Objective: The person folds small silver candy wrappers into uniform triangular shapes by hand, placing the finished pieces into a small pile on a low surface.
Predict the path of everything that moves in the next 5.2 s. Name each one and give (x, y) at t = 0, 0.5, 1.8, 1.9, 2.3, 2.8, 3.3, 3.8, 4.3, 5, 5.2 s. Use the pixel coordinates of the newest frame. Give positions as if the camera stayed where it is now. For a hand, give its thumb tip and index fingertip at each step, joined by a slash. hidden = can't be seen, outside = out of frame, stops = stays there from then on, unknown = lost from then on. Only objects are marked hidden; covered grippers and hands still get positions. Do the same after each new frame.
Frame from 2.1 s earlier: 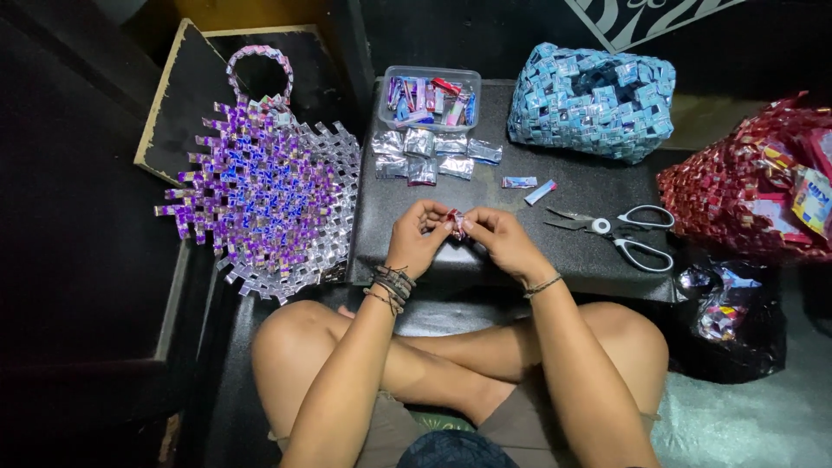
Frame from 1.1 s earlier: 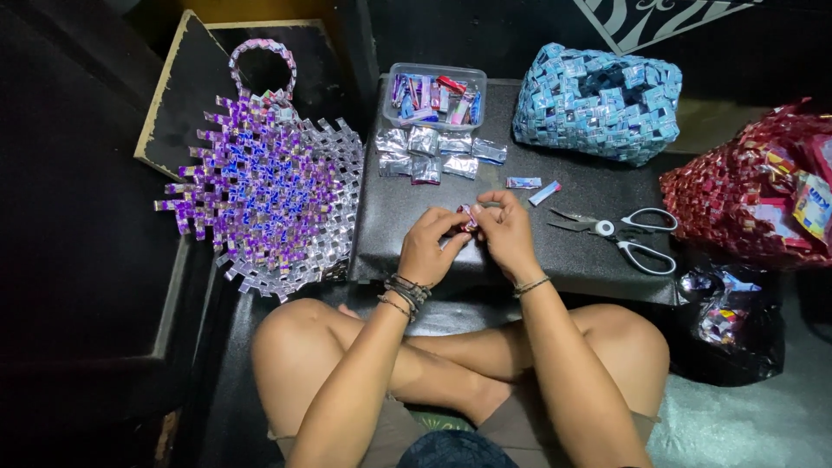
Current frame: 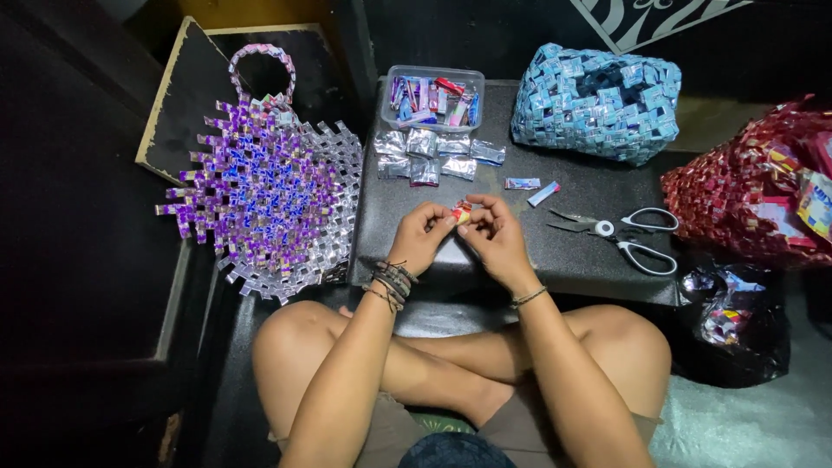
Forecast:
left hand: (455, 220)/(454, 221) (452, 219)/(453, 225) (466, 235)/(461, 228) (467, 237)/(461, 228) (457, 226)/(456, 230) (455, 224)/(459, 220) (463, 229)/(464, 234) (466, 226)/(460, 223) (457, 218)/(456, 227) (460, 218)/(458, 227) (464, 222)/(459, 229)
right hand: (459, 231)/(469, 198) (461, 229)/(468, 199) (471, 221)/(473, 194) (472, 221)/(475, 194) (469, 226)/(470, 204) (476, 218)/(474, 193) (477, 217)/(477, 199) (472, 217)/(480, 202) (468, 221)/(473, 198) stops

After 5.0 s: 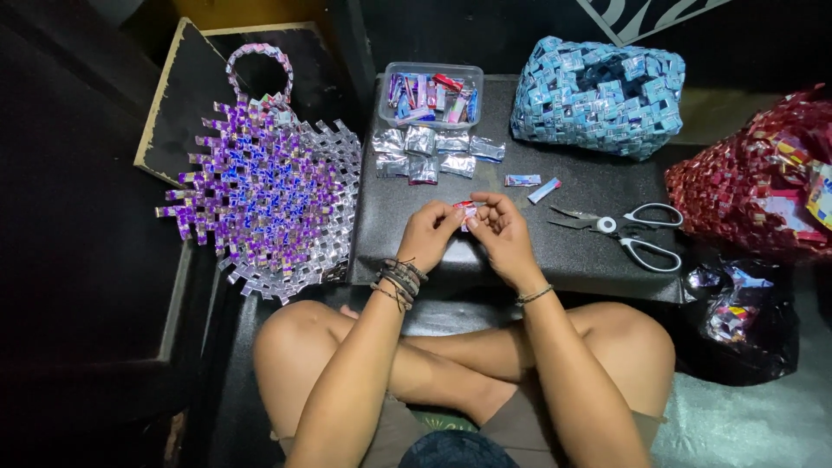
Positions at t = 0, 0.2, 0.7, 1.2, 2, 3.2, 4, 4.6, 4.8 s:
left hand: (461, 214)/(459, 224) (465, 219)/(460, 225) (452, 212)/(457, 214) (454, 216)/(454, 214) (451, 208)/(450, 214) (446, 206)/(447, 210) (450, 222)/(460, 212) (455, 222)/(459, 214) (453, 222)/(457, 218)
right hand: (468, 221)/(473, 193) (468, 222)/(477, 194) (476, 213)/(471, 206) (463, 222)/(462, 222) (459, 237)/(458, 232) (461, 221)/(467, 220) (472, 222)/(471, 224) stops

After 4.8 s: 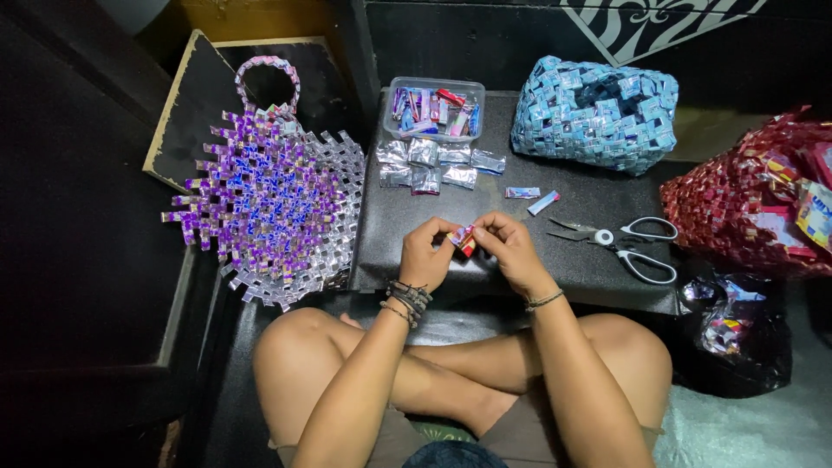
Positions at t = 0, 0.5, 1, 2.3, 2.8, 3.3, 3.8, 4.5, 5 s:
red and yellow wrapper with silver lining: (464, 241) (463, 237) (470, 235) (458, 232) (451, 230) (459, 232) (459, 234) (459, 226) (462, 222)
left hand: (454, 235)/(458, 231) (456, 236)/(452, 241) (461, 244)/(453, 247) (448, 231)/(454, 236) (443, 221)/(456, 235) (447, 225)/(460, 227) (454, 228)/(464, 239) (444, 227)/(455, 232) (450, 230)/(453, 218)
right hand: (472, 231)/(471, 231) (474, 248)/(475, 244) (481, 231)/(479, 235) (476, 234)/(476, 237) (470, 238)/(468, 227) (473, 241)/(473, 238) (476, 244)/(472, 235) (452, 256)/(468, 234) (463, 235)/(467, 210)

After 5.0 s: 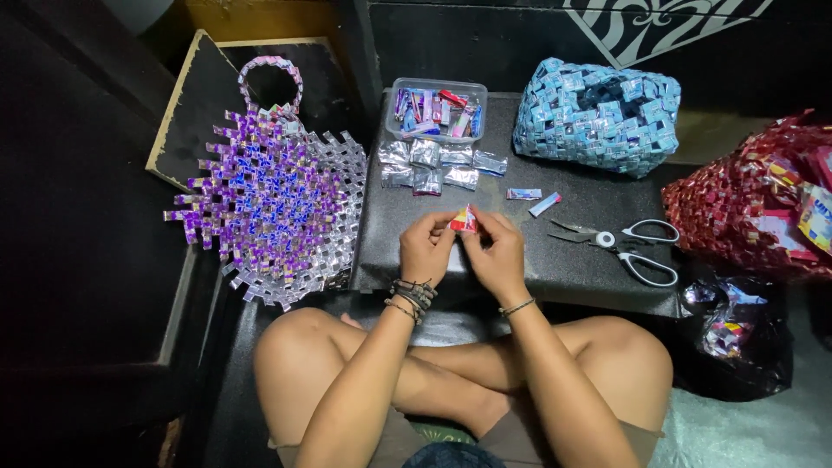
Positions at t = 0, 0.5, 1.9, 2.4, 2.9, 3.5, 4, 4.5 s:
red and yellow wrapper with silver lining: (463, 221) (465, 229) (462, 250) (459, 244) (457, 243) (457, 223) stops
left hand: (451, 229)/(454, 217) (456, 228)/(462, 235) (446, 238)/(455, 246) (449, 226)/(457, 234) (448, 221)/(455, 223) (452, 226)/(452, 231) (460, 226)/(455, 215) (456, 230)/(453, 226)
right hand: (464, 234)/(468, 209) (475, 231)/(471, 217) (475, 244)/(479, 255) (464, 236)/(463, 238) (461, 237)/(470, 250) (494, 214)/(478, 231) (464, 229)/(463, 233) (466, 228)/(466, 236)

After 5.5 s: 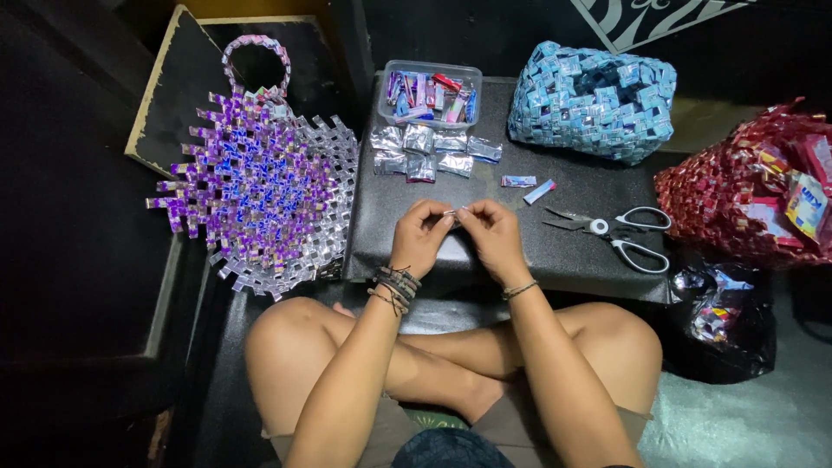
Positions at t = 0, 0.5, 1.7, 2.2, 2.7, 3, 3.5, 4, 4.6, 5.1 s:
left hand: (449, 217)/(451, 213) (449, 214)/(443, 212) (442, 215)/(432, 199) (449, 217)/(435, 193) (444, 216)/(433, 192) (448, 221)/(439, 196) (451, 217)/(455, 223) (450, 220)/(456, 222) (451, 199)/(458, 212) (452, 198)/(452, 203)
right hand: (460, 210)/(464, 215) (461, 224)/(461, 224) (473, 204)/(459, 225) (457, 220)/(462, 222) (453, 224)/(460, 218) (458, 215)/(461, 214) (457, 218)/(463, 216) (463, 212)/(471, 212) (483, 197)/(470, 204) (457, 215)/(465, 201)

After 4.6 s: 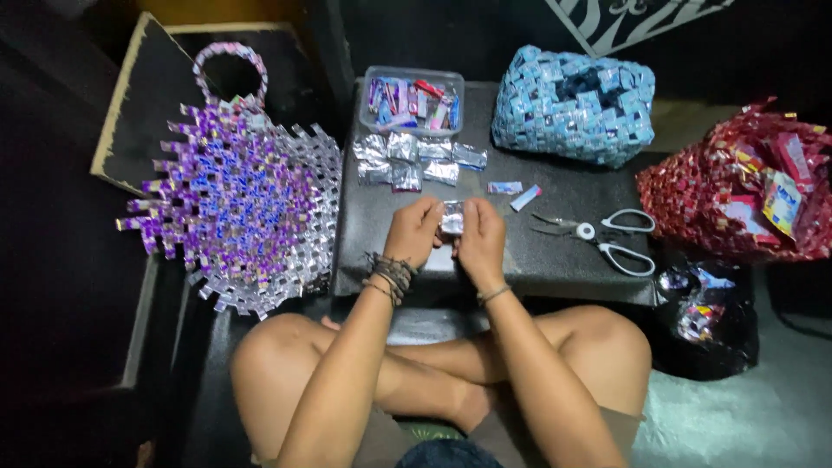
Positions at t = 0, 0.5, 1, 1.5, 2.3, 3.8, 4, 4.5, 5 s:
red and yellow wrapper with silver lining: (451, 217) (447, 216) (443, 212) (453, 204) (467, 178) stops
folded blue and purple wrapper: (504, 187) (504, 187) (504, 187) (500, 188) (494, 189) (446, 224) (450, 224) (455, 217) (457, 222)
left hand: (438, 206)/(445, 218) (438, 205)/(438, 210) (433, 201)/(437, 209) (430, 199)/(435, 209) (433, 200)/(437, 211) (441, 226)/(435, 222) (440, 230)/(433, 230) (439, 227)/(440, 206) (442, 223)/(441, 222)
right hand: (469, 203)/(456, 210) (444, 222)/(452, 208) (449, 214)/(451, 220) (472, 197)/(475, 195) (498, 198)/(506, 193) (455, 219)/(449, 235) (444, 233)/(452, 241) (451, 229)/(456, 235) (449, 233)/(450, 220)

